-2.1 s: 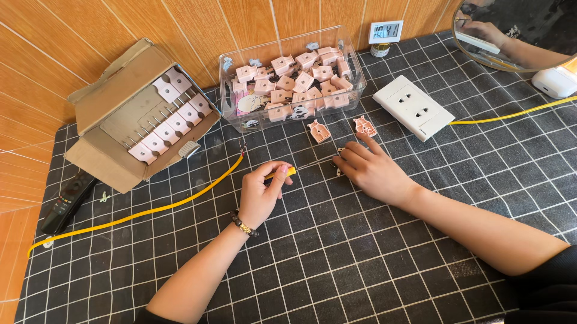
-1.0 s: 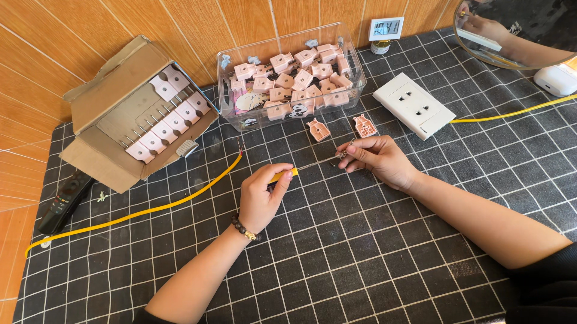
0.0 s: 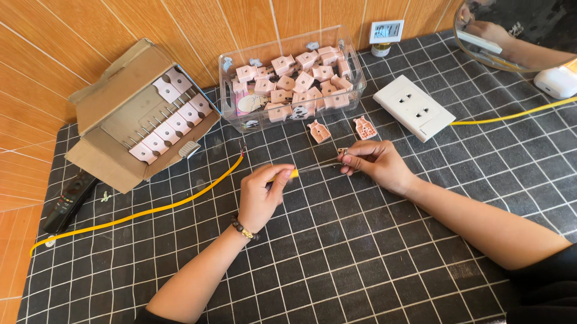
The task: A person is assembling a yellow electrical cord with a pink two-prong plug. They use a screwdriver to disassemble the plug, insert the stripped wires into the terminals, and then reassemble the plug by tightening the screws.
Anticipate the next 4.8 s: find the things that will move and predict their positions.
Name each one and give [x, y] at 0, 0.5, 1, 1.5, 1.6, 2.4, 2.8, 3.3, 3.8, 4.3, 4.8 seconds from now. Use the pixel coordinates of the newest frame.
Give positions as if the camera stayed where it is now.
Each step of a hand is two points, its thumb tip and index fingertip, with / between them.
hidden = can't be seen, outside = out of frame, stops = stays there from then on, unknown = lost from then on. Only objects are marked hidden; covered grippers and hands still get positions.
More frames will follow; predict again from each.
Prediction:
yellow and blue screwdriver: [295, 173] [295, 174] [296, 172] [296, 176] [295, 173] [316, 198] [316, 198] [316, 198] [317, 199] [317, 199] [288, 160]
yellow electrical cord: [149, 212] [149, 212] [149, 212] [149, 212] [149, 212] [148, 213] [154, 218] [176, 231] [180, 231] [184, 238] [186, 222]
metal plug prong: [342, 162] [342, 161] [342, 160] [342, 159] [343, 153] [351, 142] [347, 150] [339, 181] [338, 179] [341, 177] [351, 153]
left hand: [286, 169]/[293, 166] [294, 175]/[297, 161] [289, 170]/[294, 165] [287, 168]/[293, 173] [289, 169]/[295, 169] [231, 170]/[225, 172] [267, 175]/[264, 173] [309, 203]/[312, 202] [311, 205]/[314, 206] [300, 197]/[305, 196] [279, 166]/[281, 156]
right hand: [344, 158]/[338, 157] [344, 158]/[339, 156] [343, 158]/[339, 156] [343, 158]/[339, 156] [347, 151]/[342, 149] [350, 146]/[346, 142] [350, 151]/[346, 144] [340, 174]/[334, 168] [341, 172]/[334, 168] [341, 171]/[336, 170] [353, 146]/[348, 144]

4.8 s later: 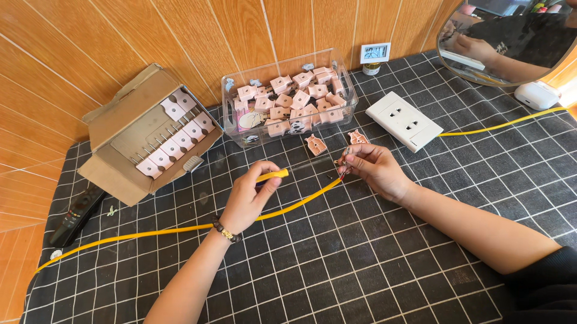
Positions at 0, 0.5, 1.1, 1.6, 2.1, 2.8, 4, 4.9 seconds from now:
yellow and blue screwdriver: [286, 172] [294, 184] [296, 186] [298, 189] [296, 185] [283, 181] stops
metal plug prong: [344, 165] [339, 168] [337, 170] [336, 173] [338, 170] [328, 143] [339, 155] [336, 155]
left hand: [277, 178]/[278, 169] [284, 180]/[289, 181] [289, 190]/[294, 182] [299, 194]/[301, 183] [290, 194]/[295, 186] [302, 199]/[305, 194] [305, 204]/[310, 194] [303, 203]/[311, 195]
right hand: [346, 158]/[342, 156] [339, 164]/[336, 163] [337, 167]/[335, 164] [336, 168]/[334, 166] [336, 167]/[335, 166] [349, 149]/[345, 143] [345, 156]/[342, 152] [342, 159]/[339, 155]

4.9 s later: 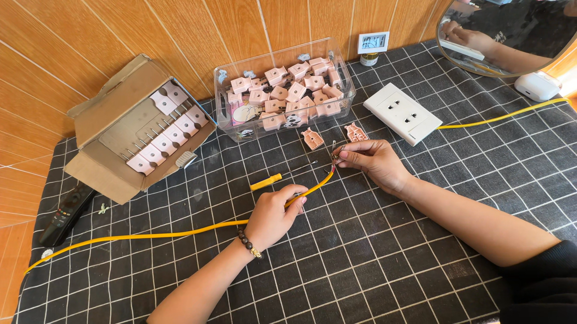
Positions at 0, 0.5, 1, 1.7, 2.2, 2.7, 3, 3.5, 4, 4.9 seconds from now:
yellow and blue screwdriver: [279, 176] [279, 176] [277, 164] [294, 178] [294, 182] [298, 183] [296, 183] [299, 185] [296, 183] [274, 174]
yellow electrical cord: [187, 233] [185, 227] [184, 221] [185, 221] [185, 222] [185, 221] [185, 222] [184, 222] [183, 223] [186, 228]
left hand: [300, 199]/[308, 191] [300, 196]/[304, 189] [263, 167]/[270, 163] [288, 185]/[293, 174] [291, 186]/[290, 175] [296, 188]/[302, 183] [297, 191]/[294, 181] [298, 191]/[308, 182] [295, 188]/[303, 179] [300, 193]/[303, 188]

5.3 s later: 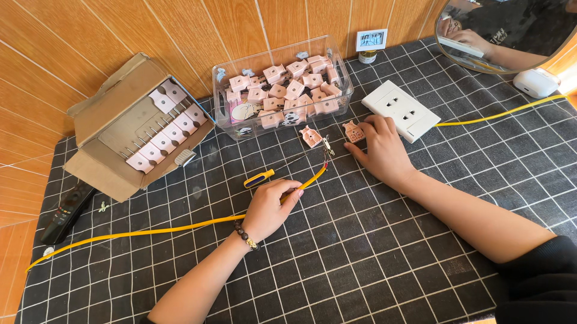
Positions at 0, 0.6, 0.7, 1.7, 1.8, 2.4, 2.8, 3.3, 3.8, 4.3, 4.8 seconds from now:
yellow electrical cord: [185, 228] [185, 225] [186, 224] [187, 235] [187, 236] [188, 236] [191, 241] [193, 249] [189, 240] stops
pink plug base half with inner slots: [354, 132] [345, 139] [346, 139] [333, 158] [333, 159] [334, 160] [336, 162] [337, 166] [331, 176] stops
metal plug prong: [325, 144] [325, 141] [327, 142] [332, 150] [333, 151] [332, 153] [333, 151] [330, 155] hidden hidden hidden
metal plug prong: [330, 149] [331, 149] [332, 151] [336, 152] [336, 153] [338, 155] [340, 151] [341, 156] hidden hidden hidden
left hand: [299, 190]/[303, 187] [299, 188]/[302, 183] [300, 188]/[303, 183] [297, 198]/[312, 187] [297, 199]/[312, 187] [297, 199]/[311, 186] [301, 201]/[315, 187] [309, 211]/[323, 197] [324, 167]/[325, 155] [325, 166]/[326, 156] [326, 162]/[328, 155]
right hand: [349, 145]/[362, 127] [343, 144]/[339, 130] [347, 139]/[340, 130] [332, 167]/[324, 150] [330, 167]/[323, 151] [326, 168]/[324, 154] [332, 157]/[325, 153] [332, 159]/[322, 156] [327, 171]/[321, 175] [326, 166]/[316, 170] [325, 166]/[316, 172]

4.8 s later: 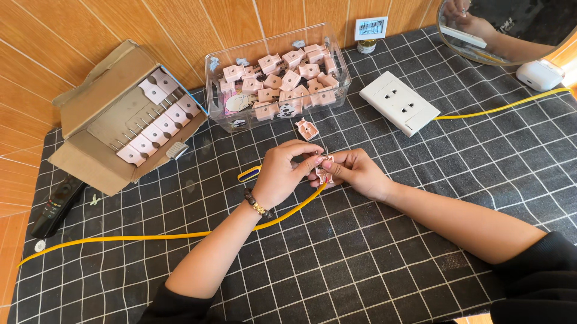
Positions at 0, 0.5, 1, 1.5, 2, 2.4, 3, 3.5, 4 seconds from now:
yellow electrical cord: [179, 237] [179, 238] [179, 239] [177, 238] [178, 227] [179, 223] [180, 217] stops
pink plug base half with inner slots: [325, 168] [324, 171] [325, 173] [328, 171] [339, 145] stops
left hand: [320, 156]/[322, 149] [319, 155]/[322, 152] [320, 156]/[323, 152] [322, 154]/[325, 150] [321, 180]/[334, 162] [327, 175]/[334, 159] [320, 182]/[334, 166] [328, 169]/[330, 156] [323, 171]/[334, 158]
right hand: [319, 161]/[310, 167] [317, 171]/[308, 171] [317, 174]/[312, 176] [317, 172]/[314, 172] [334, 139]/[326, 143] stops

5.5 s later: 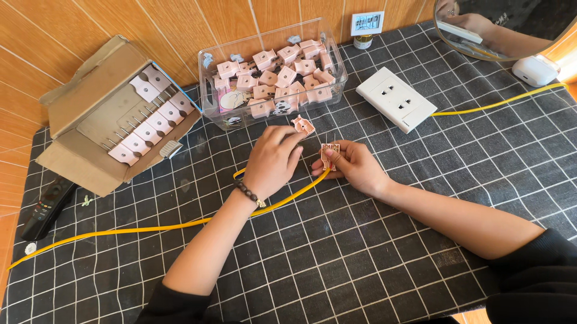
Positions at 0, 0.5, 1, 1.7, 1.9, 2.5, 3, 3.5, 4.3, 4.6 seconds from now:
pink plug cover half: [304, 126] [302, 131] [305, 140] [297, 164] [299, 164] [327, 159] [329, 156] [336, 152] [325, 160] [323, 159]
left hand: [300, 148]/[305, 137] [306, 157]/[307, 146] [304, 151]/[304, 139] [303, 182]/[301, 153] [299, 176]/[304, 154] [325, 172]/[331, 154] [325, 173]/[333, 151] [313, 172]/[314, 160] [324, 163]/[325, 162] [324, 164]/[313, 138]
right hand: [326, 150]/[318, 153] [325, 152]/[317, 155] [325, 153]/[317, 155] [324, 154]/[316, 155] [323, 154]/[315, 156] [323, 163]/[314, 156] [321, 168]/[316, 152] [327, 153]/[322, 151] [316, 172]/[313, 157] [321, 176]/[329, 127]

